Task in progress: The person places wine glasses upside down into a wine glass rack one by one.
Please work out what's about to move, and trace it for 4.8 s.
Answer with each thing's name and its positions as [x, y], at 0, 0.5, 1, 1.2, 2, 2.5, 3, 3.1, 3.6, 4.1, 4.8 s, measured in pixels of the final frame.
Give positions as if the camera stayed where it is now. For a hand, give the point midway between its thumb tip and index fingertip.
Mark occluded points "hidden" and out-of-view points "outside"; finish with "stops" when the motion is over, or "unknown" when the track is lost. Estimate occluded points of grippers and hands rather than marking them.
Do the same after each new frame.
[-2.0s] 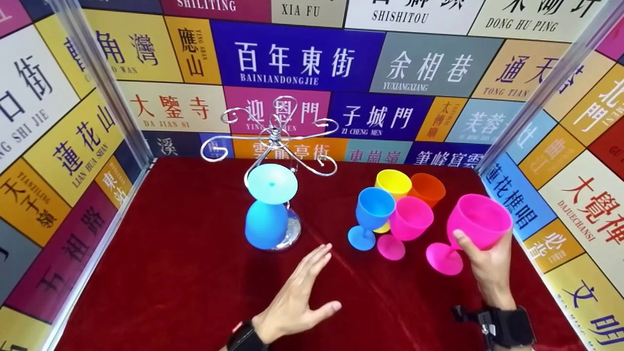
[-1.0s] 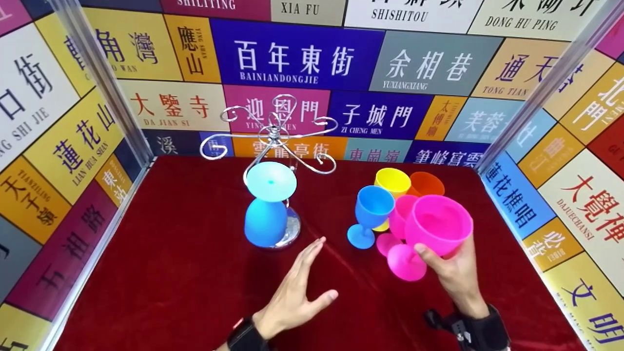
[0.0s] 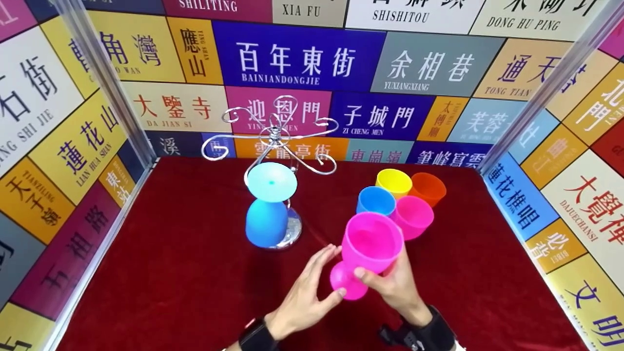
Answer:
pink plastic wine glass: [369, 251] [359, 256] [359, 257] [357, 258] [355, 259] [351, 259] [351, 263] [351, 265] [356, 282] [354, 299] [354, 300]
left hand: [346, 263] [346, 264] [348, 271] [350, 273] [348, 278] [341, 280] [331, 281] [330, 281] [322, 290] [315, 296] [318, 288]
right hand: [369, 239] [360, 245] [360, 247] [359, 248] [357, 252] [362, 249] [390, 250] [394, 250] [404, 247] [384, 256] [356, 279]

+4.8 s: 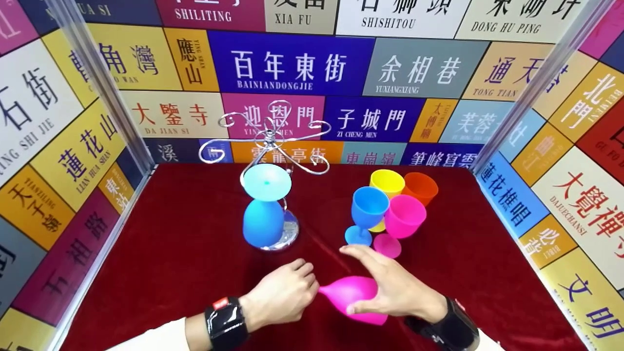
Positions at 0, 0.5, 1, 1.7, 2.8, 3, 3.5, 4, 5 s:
pink plastic wine glass: [349, 296] [346, 293] [342, 292] [342, 288] [340, 279] [341, 274] [348, 259] [359, 240] [342, 187]
left hand: [314, 286] [317, 281] [319, 280] [328, 274] [344, 272] [340, 265] [327, 257] [327, 265] [333, 278]
right hand: [351, 275] [343, 284] [343, 291] [345, 289] [337, 278] [339, 273] [345, 257] [357, 231] [344, 178]

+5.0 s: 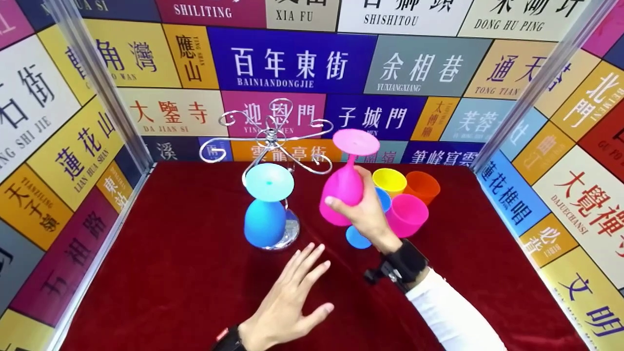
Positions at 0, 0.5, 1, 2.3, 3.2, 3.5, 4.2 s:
pink plastic wine glass: [344, 186] [326, 179] [310, 182] [303, 197] [310, 203] [315, 204] [323, 195]
right hand: [346, 178] [327, 171] [312, 175] [304, 190] [311, 198] [316, 197] [325, 188]

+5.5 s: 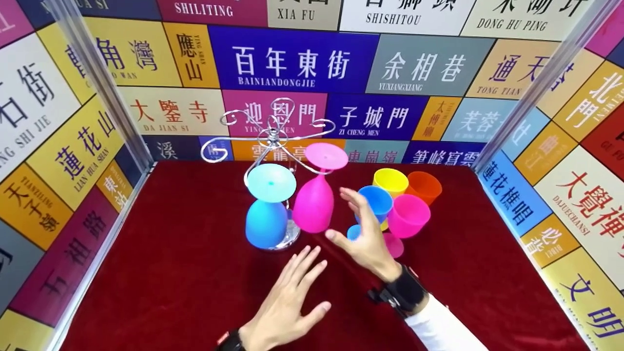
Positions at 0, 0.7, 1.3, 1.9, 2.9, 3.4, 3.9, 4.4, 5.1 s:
pink plastic wine glass: [315, 197] [315, 197] [315, 197] [315, 197] [315, 197] [315, 197] [315, 197] [319, 191] [333, 166]
blue plastic wine glass: [267, 214] [267, 214] [267, 214] [267, 214] [267, 214] [267, 214] [267, 214] [274, 211] [315, 193]
left hand: [332, 277] [330, 271] [344, 283] [319, 207] [282, 118] [282, 120] [279, 117] [279, 113] [279, 103]
right hand: [342, 207] [360, 254] [365, 262] [371, 264] [373, 267] [376, 265] [376, 265] [380, 265] [381, 265]

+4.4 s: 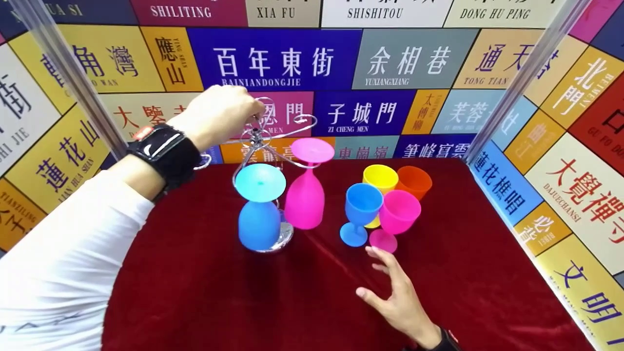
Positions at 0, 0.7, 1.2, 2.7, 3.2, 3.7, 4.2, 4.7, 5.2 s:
pink plastic wine glass: [306, 192] [318, 166] [296, 141] [268, 143] stops
blue plastic wine glass: [259, 215] [300, 195] [310, 174] [305, 151] stops
left hand: [260, 114] [260, 104] [261, 103] [263, 103] [268, 104] [305, 157] [317, 271] [310, 294] [288, 322]
right hand: [371, 264] [372, 263] [374, 264] [374, 264] [369, 266] [372, 268] [370, 267] [366, 270] [366, 277]

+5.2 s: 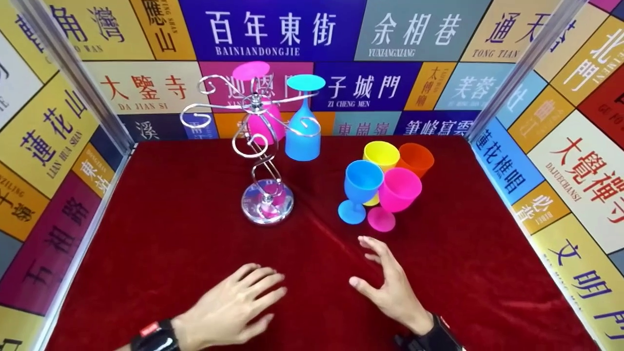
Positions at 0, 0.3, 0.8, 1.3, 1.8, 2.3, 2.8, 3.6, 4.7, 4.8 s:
pink plastic wine glass: [396, 195] [396, 195] [396, 195] [396, 195] [396, 195] [397, 194] [397, 195] [412, 199] [369, 213] [363, 215]
left hand: [286, 298] [289, 301] [314, 269] [325, 242] [327, 238] [326, 236] [326, 237] [321, 235] [332, 235] [334, 236]
right hand: [364, 255] [367, 252] [365, 246] [376, 229] [420, 188] [411, 186] [404, 183] [418, 185] [372, 200] [366, 203]

